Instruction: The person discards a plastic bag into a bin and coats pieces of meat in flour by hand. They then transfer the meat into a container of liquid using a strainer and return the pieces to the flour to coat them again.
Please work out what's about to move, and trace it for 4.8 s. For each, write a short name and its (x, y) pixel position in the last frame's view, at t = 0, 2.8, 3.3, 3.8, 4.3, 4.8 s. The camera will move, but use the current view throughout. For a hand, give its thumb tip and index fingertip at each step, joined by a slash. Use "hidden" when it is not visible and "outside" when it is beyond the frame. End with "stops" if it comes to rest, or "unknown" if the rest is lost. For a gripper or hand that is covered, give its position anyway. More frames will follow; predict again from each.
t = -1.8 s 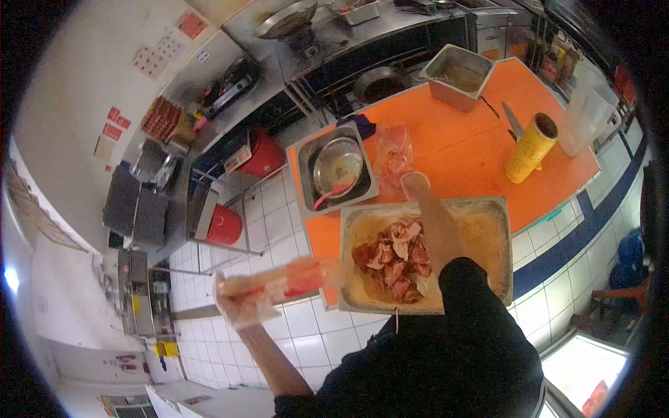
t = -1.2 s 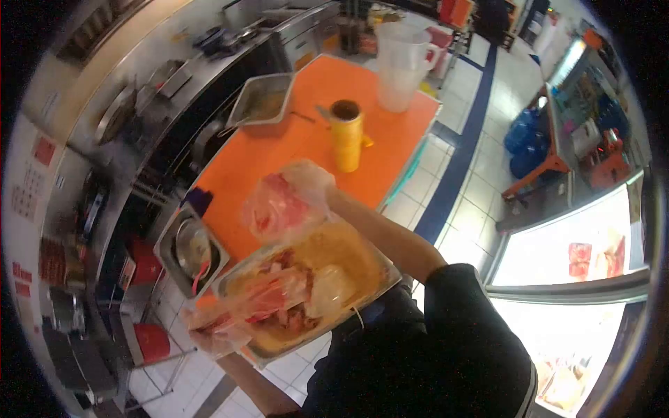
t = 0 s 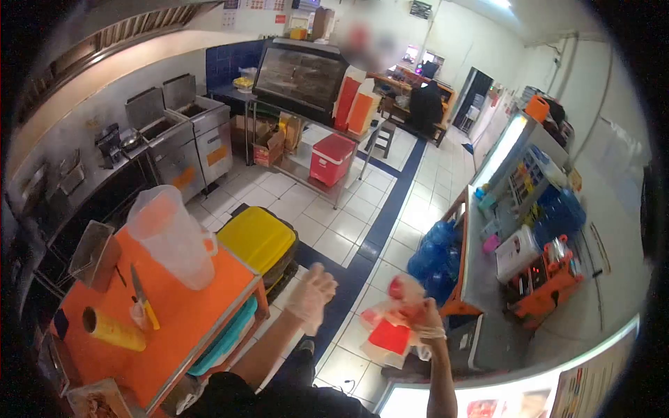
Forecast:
large metal tray of flour: (100, 405) (100, 405) (100, 405) (100, 405) (100, 405) outside
pile of chicken pieces: (99, 409) (99, 409) (99, 409) (99, 409) (99, 409) outside
left hand: (316, 280)/(320, 273) (512, 218)/(518, 236) (288, 296)/(300, 344) outside unknown
right hand: (410, 307)/(410, 308) (270, 167)/(266, 166) (290, 284)/(290, 295) outside unknown

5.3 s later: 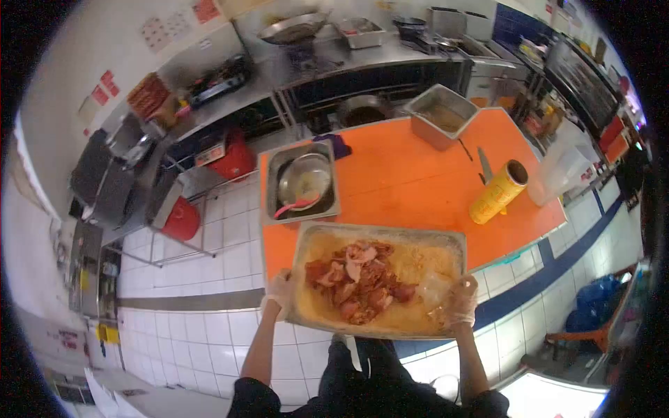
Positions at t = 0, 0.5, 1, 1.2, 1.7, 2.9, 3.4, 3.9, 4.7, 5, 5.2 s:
large metal tray of flour: (378, 280) (386, 251) (398, 202) (401, 191) (399, 181) (399, 181) (399, 181) (399, 181) (399, 179) (397, 183) (396, 186)
small clear bag of powder: (434, 288) (437, 215) (397, 155) (423, 202) (438, 220) (438, 220) (438, 220) (438, 220) (436, 210) stops
square metal container of liquid: (442, 115) (442, 115) (442, 115) (442, 115) (442, 115) (442, 115) (442, 115) (442, 115) (445, 122) (453, 129) (460, 132)
wire strainer: hidden hidden hidden hidden hidden hidden (393, 75) (393, 75) (434, 113) (442, 119) (450, 121)
pile of chicken pieces: (358, 280) (374, 266) (397, 222) (394, 212) (401, 199) stops
left hand: (296, 278)/(289, 270) (333, 298)/(337, 295) (403, 260)/(414, 265) (416, 243)/(428, 253) (197, 242)/(215, 229) (166, 93)/(167, 88) (242, 66)/(247, 67) (311, 68)/(314, 69) (423, 101)/(424, 105) (444, 101)/(443, 102) (455, 103)/(454, 103)
right hand: (449, 287)/(456, 274) (434, 195)/(432, 189) (416, 152)/(417, 149) (439, 193)/(442, 198) (362, 240)/(366, 233) (177, 124)/(180, 124) (257, 55)/(279, 52) (338, 65)/(350, 70) (390, 144)/(384, 156) (384, 148)/(379, 156) (381, 148)/(377, 157)

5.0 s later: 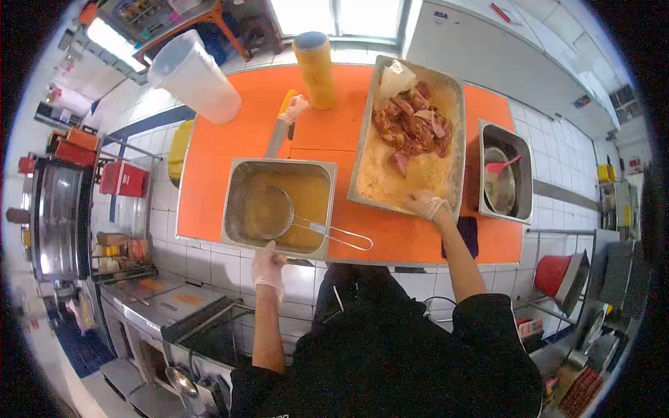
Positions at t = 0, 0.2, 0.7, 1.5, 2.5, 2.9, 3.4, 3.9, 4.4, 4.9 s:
large metal tray of flour: (411, 139) (411, 140) (409, 149) stops
small clear bag of powder: (396, 79) (396, 82) (393, 89) (389, 94) stops
square metal container of liquid: (279, 207) (272, 200) (272, 174) stops
wire strainer: (291, 219) (280, 215) (276, 189) (271, 194) stops
pile of chicken pieces: (412, 124) (411, 126) (410, 134) (406, 137) (409, 131) (413, 122) (403, 129) (406, 134) (401, 144) (404, 141)
left hand: (271, 240)/(271, 243) (256, 227)/(256, 230) (275, 173)/(262, 186) (377, 203)/(372, 195) (407, 151)/(389, 164) (393, 138)/(387, 144) (386, 135)/(395, 143) (405, 166)/(403, 166) (390, 159)/(383, 170) (412, 165)/(396, 184)
right hand: (405, 198)/(410, 198) (403, 207)/(408, 204) (409, 214)/(418, 199) (412, 209)/(410, 203) (397, 168)/(401, 165) (421, 125)/(429, 125) (401, 137)/(415, 145) (416, 176)/(425, 170) (393, 161)/(404, 170) (417, 176)/(426, 180)

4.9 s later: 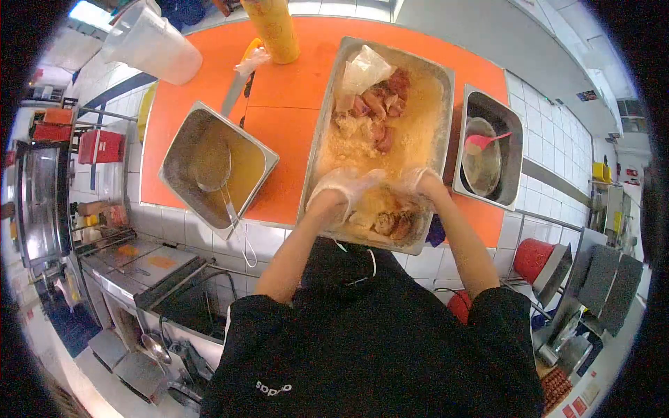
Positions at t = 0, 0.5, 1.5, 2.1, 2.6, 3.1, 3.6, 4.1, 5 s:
pile of chicken pieces: (376, 134) (374, 132) (376, 140) (376, 138) (373, 142) (377, 143) (379, 154) (374, 163) (380, 181)
left hand: (378, 172)/(359, 186) (361, 166)/(356, 170) (359, 142)/(360, 152) (377, 174)/(357, 175) (372, 142)/(348, 144) (376, 138)/(362, 141) (388, 93)/(371, 103) (363, 95)/(359, 98) (361, 146)/(350, 136)
right hand: (385, 180)/(398, 182) (365, 177)/(366, 175) (362, 154)/(366, 158) (368, 179)/(373, 181) (378, 146)/(390, 134) (377, 145)/(385, 131) (381, 80)/(404, 71) (366, 91)/(371, 94) (367, 126)/(376, 123)

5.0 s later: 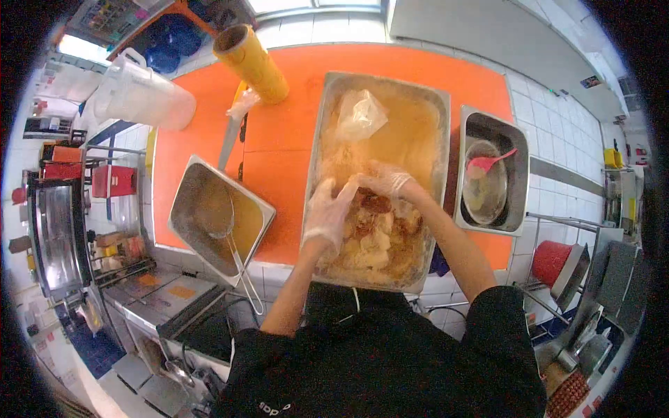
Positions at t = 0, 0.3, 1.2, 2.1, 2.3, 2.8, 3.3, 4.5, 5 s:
pile of chicken pieces: (376, 225) (370, 217) (373, 224) (370, 221) (371, 216) (372, 206) (370, 199) (369, 201) (365, 204)
left hand: (353, 195)/(342, 183) (347, 231)/(341, 212) (354, 214)/(335, 197) (360, 182)/(344, 178) (350, 190)/(338, 184) (355, 187)/(357, 194) (361, 217)/(355, 208) (364, 179)/(336, 168) (295, 183)/(335, 151)
right hand: (360, 170)/(371, 161) (389, 140)/(398, 130) (394, 183)/(396, 175) (376, 180)/(377, 177) (387, 190)/(389, 190) (385, 190)/(382, 188) (386, 240)/(390, 239) (380, 180)/(376, 183) (383, 223)/(376, 209)

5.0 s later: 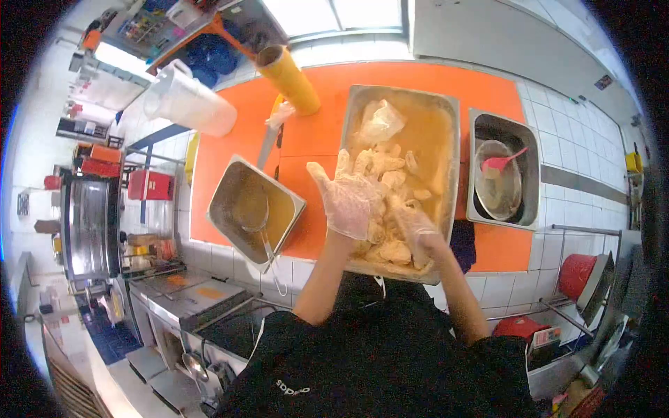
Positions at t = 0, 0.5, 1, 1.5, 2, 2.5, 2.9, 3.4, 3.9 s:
square metal container of liquid: (255, 212) (255, 212) (255, 212) (255, 212) (255, 212) (272, 210) (291, 206) stops
wire strainer: (260, 228) (260, 228) (260, 228) (260, 228) (260, 228) (267, 222) (281, 219) stops
flour-coated chicken piece: hidden hidden hidden (431, 193) (254, 199) (279, 233) (278, 240) hidden hidden
flour-coated chicken piece: hidden hidden hidden hidden hidden hidden hidden (378, 223) (285, 216)
left hand: (321, 163)/(355, 143) (334, 161)/(366, 145) (404, 199)/(402, 196) (377, 227)/(384, 216) (213, 237)/(217, 243) (230, 208)/(235, 209) (253, 191)/(253, 192) (223, 194)/(229, 189) (214, 205)/(220, 194)
right hand: (402, 216)/(396, 205) (376, 228)/(375, 221) (407, 199)/(408, 193) (418, 187)/(418, 188) (256, 197)/(259, 198) (275, 228)/(284, 227) (277, 234)/(286, 232) (378, 236)/(384, 225) (286, 212)/(290, 206)

